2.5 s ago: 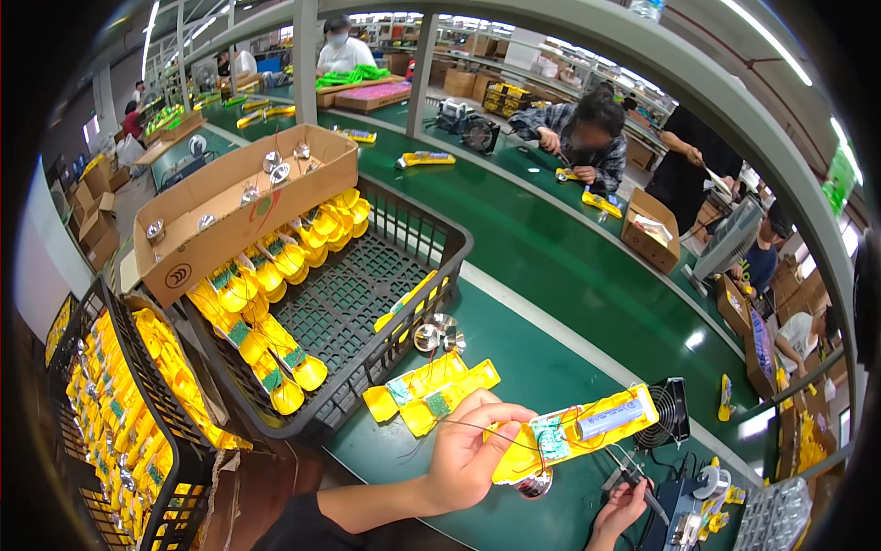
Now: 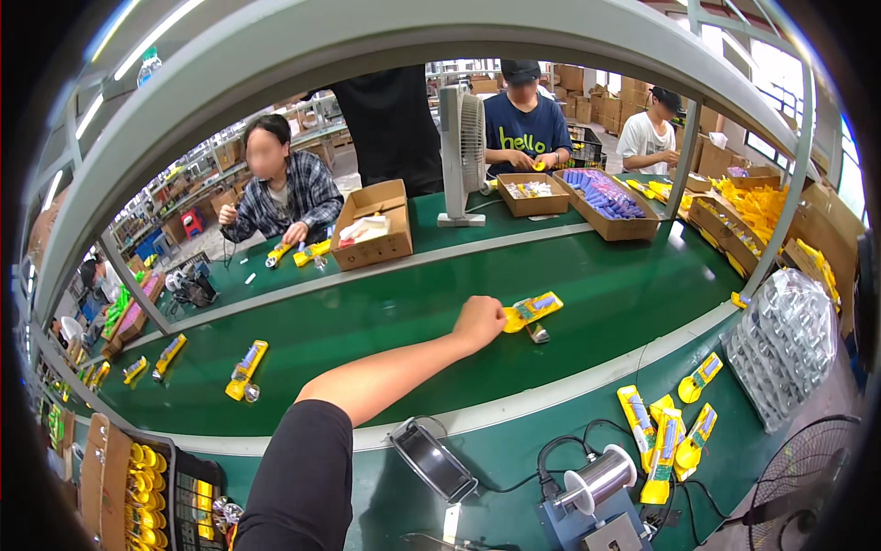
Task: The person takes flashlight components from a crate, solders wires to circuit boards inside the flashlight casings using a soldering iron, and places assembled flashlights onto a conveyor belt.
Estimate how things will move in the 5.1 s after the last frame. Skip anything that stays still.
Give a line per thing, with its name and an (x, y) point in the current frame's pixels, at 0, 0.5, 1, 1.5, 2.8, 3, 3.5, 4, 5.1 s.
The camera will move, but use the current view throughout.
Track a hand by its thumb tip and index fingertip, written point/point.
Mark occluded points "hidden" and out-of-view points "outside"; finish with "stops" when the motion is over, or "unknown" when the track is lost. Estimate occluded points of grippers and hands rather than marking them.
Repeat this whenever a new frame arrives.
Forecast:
yellow flashlight casing with battery: (531, 311) (441, 343) (364, 366) (252, 414) (247, 424) (240, 421) (248, 425) (232, 416) (272, 419)
soldering iron: (461, 544) (463, 547) (479, 541) (490, 531) (501, 526) (505, 523) (508, 524) stops
left hand: (502, 321)/(499, 321) (414, 345)/(413, 343) (326, 373)/(330, 364) (261, 450)/(258, 444) (250, 465)/(247, 456) (239, 464)/(236, 434) (248, 468)/(243, 457) (238, 456)/(236, 438) (296, 466)/(281, 410)
right hand: outside (464, 548)/(471, 544) (474, 540)/(476, 538) (496, 532)/(494, 527) (516, 525)/(516, 520) (518, 523)/(520, 518) stops

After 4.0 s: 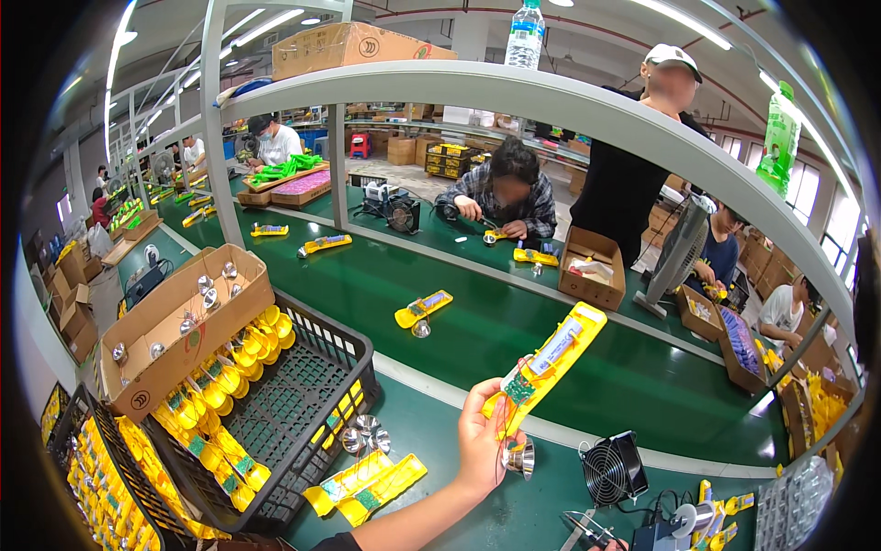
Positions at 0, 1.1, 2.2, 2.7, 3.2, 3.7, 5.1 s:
yellow flashlight casing with battery: (546, 368) (542, 382) (527, 409) (516, 413) (505, 428) (502, 433) hidden
left hand: (509, 400)/(504, 383) (549, 429)/(546, 379) (525, 394)/(534, 388) (512, 387)/(523, 384) (491, 378)/(503, 386) (488, 380)/(501, 389) (502, 340)/(490, 324)

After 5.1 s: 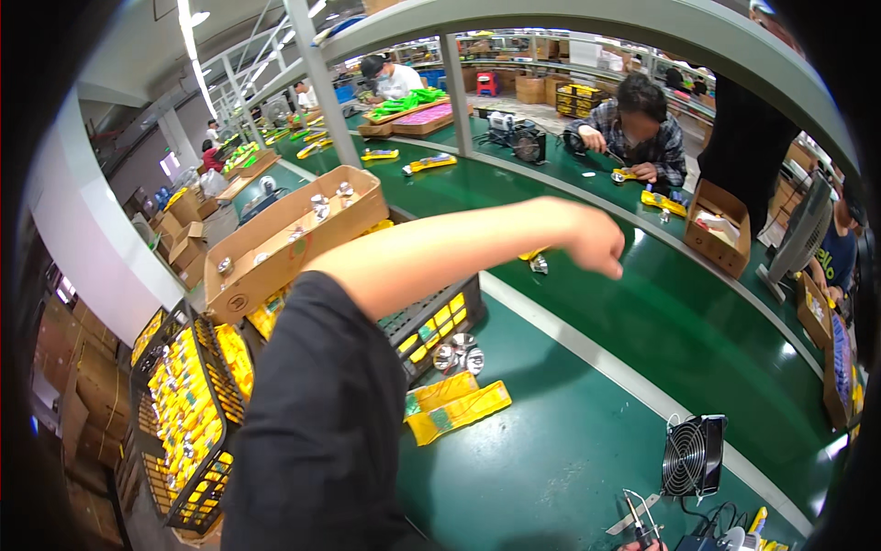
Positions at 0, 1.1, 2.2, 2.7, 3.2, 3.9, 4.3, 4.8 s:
soldering iron: (643, 532) (646, 540) outside (635, 548) (623, 540) (615, 545) (610, 535) (615, 541)
yellow casing with circuit board: (460, 412) (460, 412) (460, 412) (460, 412) (518, 453) (518, 483) stops
silver reflector cup: hidden (452, 351) (442, 455) hidden hidden hidden hidden (443, 494)
left hand: (615, 278)/(606, 260) (452, 356)/(447, 351) (446, 427)/(446, 436) (455, 469)/(461, 465) (498, 518)/(507, 493) (458, 508)/(460, 506) (452, 477)/(458, 473) (449, 469)/(455, 469)
right hand: (651, 546)/(650, 538) (659, 547)/(655, 543) outside/(658, 542) (649, 545)/(645, 538) (630, 538)/(631, 533) (613, 534)/(620, 531) (611, 528)/(618, 525) (620, 535)/(622, 530)

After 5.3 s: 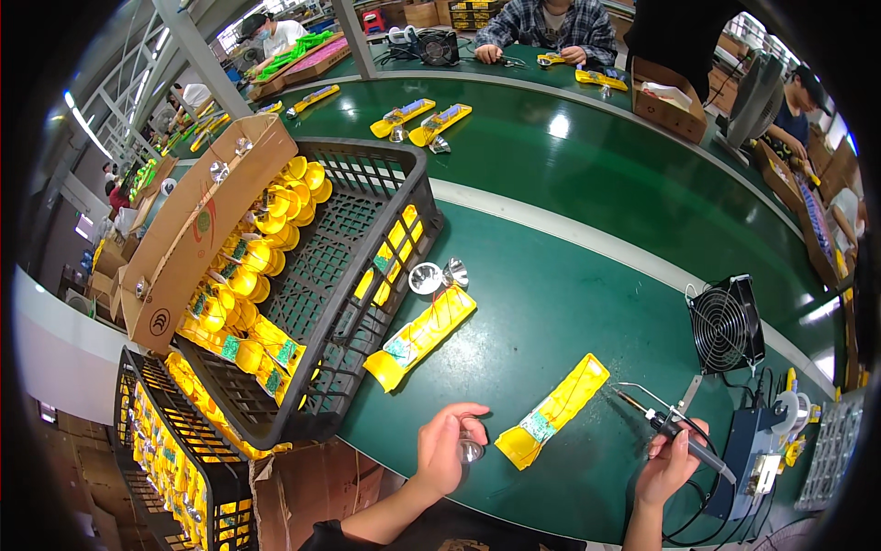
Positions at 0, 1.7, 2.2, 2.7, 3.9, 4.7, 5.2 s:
soldering iron: (679, 437) (625, 468) (627, 471) (626, 467) (641, 469) (629, 471) (624, 470)
left hand: (455, 416)/(483, 414) (516, 445)/(520, 436) unknown
right hand: (686, 429)/(683, 423) (614, 472)/(632, 458) (613, 469)/(631, 457) (617, 468)/(633, 456) (644, 468)/(650, 454) (622, 469)/(634, 455) (616, 470)/(630, 455)

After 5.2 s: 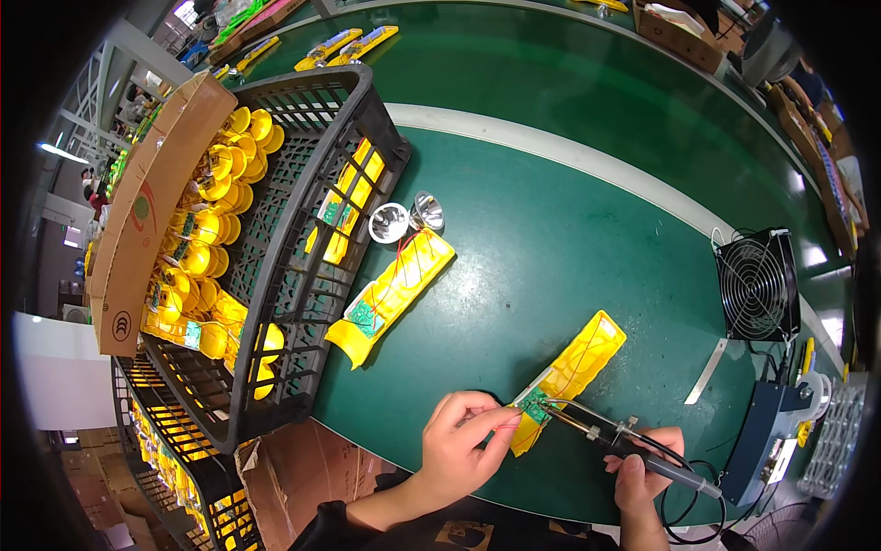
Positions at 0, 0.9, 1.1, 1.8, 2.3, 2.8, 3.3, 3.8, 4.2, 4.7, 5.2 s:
soldering iron: (637, 455) (637, 456) (635, 456) (652, 455) (655, 454) (646, 458) (642, 463) stops
right hand: (628, 456)/(644, 435) (623, 458)/(642, 438) (623, 458)/(641, 437) (656, 458)/(661, 435) (661, 459)/(667, 437) (646, 462)/(656, 439) (636, 466)/(652, 445) (631, 468)/(651, 446) stops

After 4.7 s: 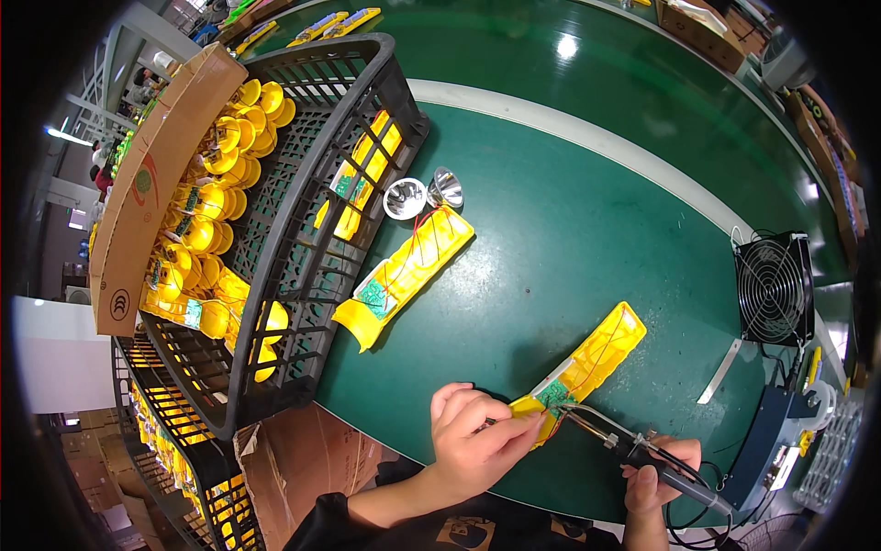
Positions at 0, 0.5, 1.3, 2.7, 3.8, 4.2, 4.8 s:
yellow casing with circuit board: (584, 373) (584, 374) (581, 374) (179, 514) (225, 502) stops
silver reflector cup: hidden hidden hidden (197, 493) (207, 472) stops
left hand: (529, 420)/(529, 420) (531, 420)/(531, 420) (531, 420)/(530, 419) (201, 542)/(183, 529) (232, 525)/(237, 519) (210, 512)/(211, 505) (228, 505)/(216, 499)
right hand: (638, 470)/(659, 449) (638, 471)/(659, 449) (663, 478)/(677, 453) unknown

